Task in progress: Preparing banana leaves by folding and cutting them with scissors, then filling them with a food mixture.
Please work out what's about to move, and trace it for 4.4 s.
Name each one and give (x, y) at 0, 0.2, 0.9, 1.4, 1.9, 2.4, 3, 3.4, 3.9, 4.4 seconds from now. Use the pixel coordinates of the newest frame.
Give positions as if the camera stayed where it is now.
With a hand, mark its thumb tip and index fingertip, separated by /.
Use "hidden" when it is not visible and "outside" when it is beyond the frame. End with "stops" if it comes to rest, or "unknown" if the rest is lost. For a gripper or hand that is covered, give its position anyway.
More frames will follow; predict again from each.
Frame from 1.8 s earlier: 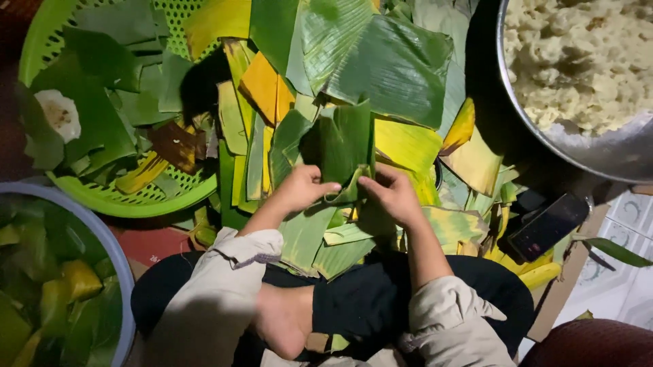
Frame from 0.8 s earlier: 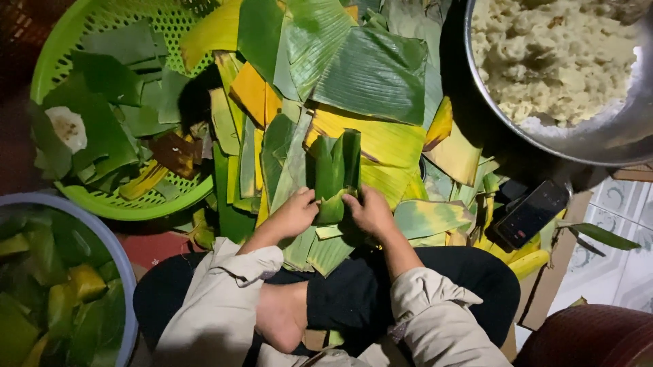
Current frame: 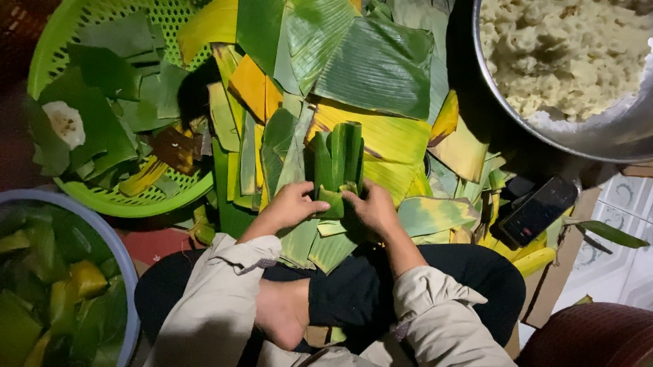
folded green banana leaf packet: (337, 171) (337, 170) (340, 168) (340, 165) (344, 154) (342, 151) (336, 157) stops
left hand: (327, 208)/(309, 206) (332, 205)/(308, 204) (330, 197)/(313, 197) (337, 196)/(316, 200) (329, 180)/(319, 152) (331, 177)/(327, 153) (328, 165)/(317, 136) (335, 168)/(333, 162) (337, 169)/(331, 163) (343, 176)/(337, 158)
right hand: (340, 189)/(353, 192) (339, 191)/(352, 193) (332, 204)/(353, 190) (335, 192)/(352, 190) (338, 180)/(362, 156) (341, 177)/(358, 150) (339, 166)/(340, 159) (344, 171)/(341, 160) (342, 170)/(343, 160) (354, 158)/(362, 140)

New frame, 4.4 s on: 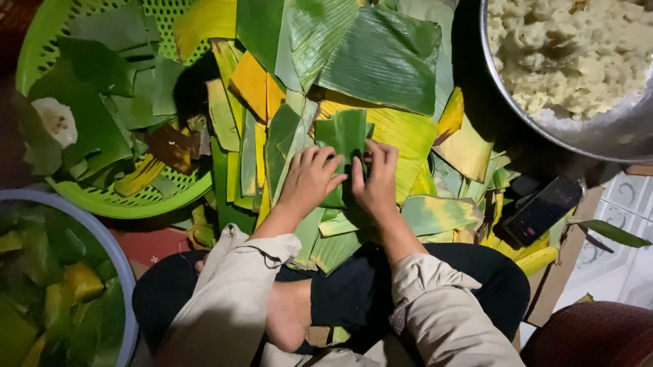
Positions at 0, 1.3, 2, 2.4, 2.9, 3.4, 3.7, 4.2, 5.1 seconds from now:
folded green banana leaf packet: (343, 157) (345, 166) (344, 173) (344, 177) (349, 181) stops
left hand: (346, 176)/(339, 158) (348, 176)/(349, 165) (347, 177)/(344, 183) (346, 170)/(335, 178) (347, 170)/(343, 163) (349, 188)/(340, 176) (351, 187)/(341, 143) (349, 185)/(349, 163) (347, 182)/(341, 179)
right hand: (357, 158)/(366, 140) (356, 147)/(349, 128) (355, 180)/(339, 160) (356, 184)/(349, 172) (352, 184)/(358, 181) (360, 182)/(360, 177) (360, 167)/(356, 151) (363, 183)/(363, 178) (374, 193)/(371, 196)

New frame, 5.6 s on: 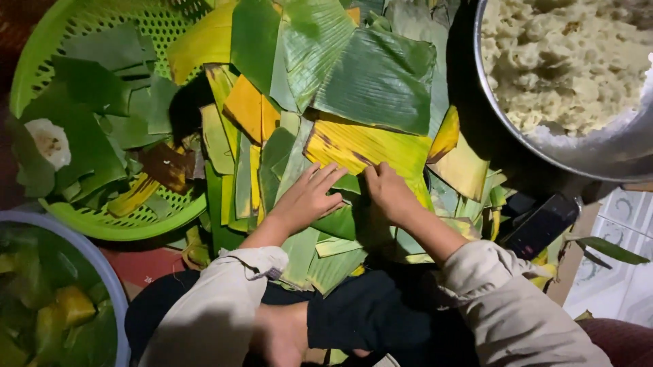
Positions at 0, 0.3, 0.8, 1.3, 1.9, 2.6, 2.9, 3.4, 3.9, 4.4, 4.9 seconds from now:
folded green banana leaf packet: (345, 206) (348, 205) (346, 205) (346, 206) (345, 205) (336, 209) (340, 216) (354, 244) (351, 267) (339, 285) (332, 273)
left hand: (345, 202)/(330, 198) (345, 202)/(340, 196) (344, 201)/(345, 195) (345, 204)/(344, 199) (344, 205)/(337, 204) (323, 212)/(333, 190) (329, 221)/(308, 201) (347, 254)/(318, 233) (338, 279)/(327, 261) (318, 280)/(323, 252) (308, 271)/(297, 255)
right hand: (373, 192)/(371, 182) (369, 191)/(363, 180) (362, 205)/(358, 201) (354, 206)/(354, 199) (358, 195)/(360, 182) (352, 207)/(350, 196) (355, 230)/(351, 207) (362, 255)/(374, 246) (396, 255)/(386, 226) (372, 325)/(347, 305) (376, 314)/(378, 298)

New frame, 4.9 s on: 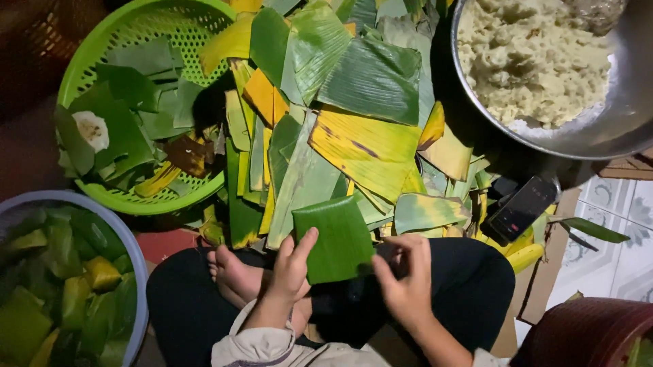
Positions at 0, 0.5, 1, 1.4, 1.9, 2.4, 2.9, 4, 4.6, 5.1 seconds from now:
folded green banana leaf packet: (334, 240) (339, 251) (339, 255) (335, 251) (334, 256) (335, 259) (335, 263) (336, 291) (320, 246) (323, 268)
left hand: (313, 232)/(302, 228) (321, 246)/(313, 241) (335, 256)/(315, 254) (333, 254)/(315, 237) (336, 257)/(314, 246) (338, 255)/(313, 237) (335, 255)/(319, 250) (352, 271)/(354, 245) (315, 240)/(298, 222) (309, 266)/(313, 253)
right hand: (372, 262)/(374, 248) (358, 275)/(351, 279) (360, 271)/(351, 250) (359, 259)/(365, 245) (356, 263)/(351, 256) (352, 262)/(350, 254) (350, 265)/(346, 250) (342, 277)/(357, 278) (351, 250)/(368, 221) (344, 269)/(336, 265)

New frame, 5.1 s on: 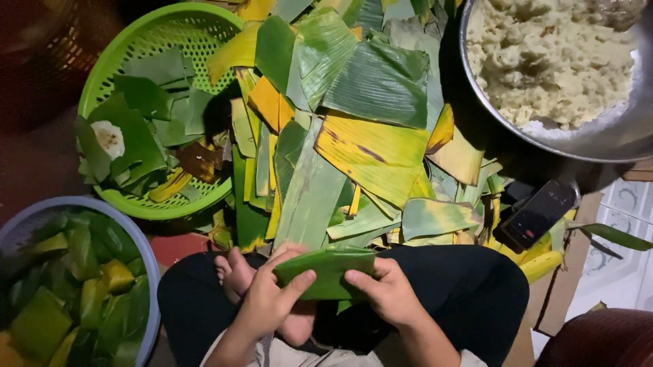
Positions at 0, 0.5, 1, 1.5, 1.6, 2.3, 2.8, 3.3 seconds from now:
folded green banana leaf packet: (326, 274) (331, 283) (329, 275) (326, 286) (325, 282) (328, 287) (325, 281) (329, 272)
left hand: (311, 272)/(316, 259) (322, 287)/(319, 269) (318, 265)/(314, 258) (323, 275)/(319, 261) (319, 271)/(311, 264) (318, 267)/(312, 260) (308, 258)/(309, 260) (315, 260)/(304, 250)
right hand: (348, 275)/(340, 271) (349, 279)/(351, 285) (338, 261)/(339, 233) (339, 277)/(342, 283) (337, 275)/(338, 264) (336, 274)/(349, 277) (338, 273)/(336, 272) (344, 264)/(340, 256)

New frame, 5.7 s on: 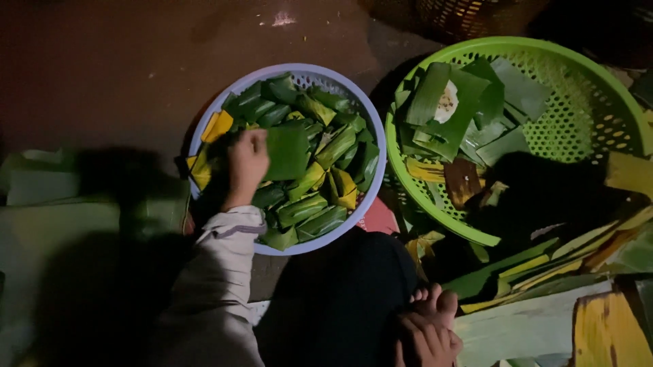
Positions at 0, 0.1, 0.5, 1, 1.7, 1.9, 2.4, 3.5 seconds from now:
folded green banana leaf packet: (283, 153) (281, 154) (283, 150) (279, 141) (279, 135) (279, 135) hidden hidden
banana leaf topped with white dough: (445, 105) (445, 105) (445, 105) (445, 105) (441, 102) (443, 95) (516, 143) outside
left hand: (267, 137)/(269, 134) (262, 146)/(267, 135) (284, 179)/(295, 148) (275, 177)/(293, 146) (431, 103)/(408, 87) (434, 102)/(404, 75) (462, 146)/(457, 124) (576, 361)/(622, 356)
right hand: (412, 331)/(412, 313) (449, 315)/(441, 310) (428, 298)/(438, 309) (421, 326)/(430, 287) (421, 292)/(407, 296) (413, 285)/(393, 282) (467, 328)/(460, 316) outside

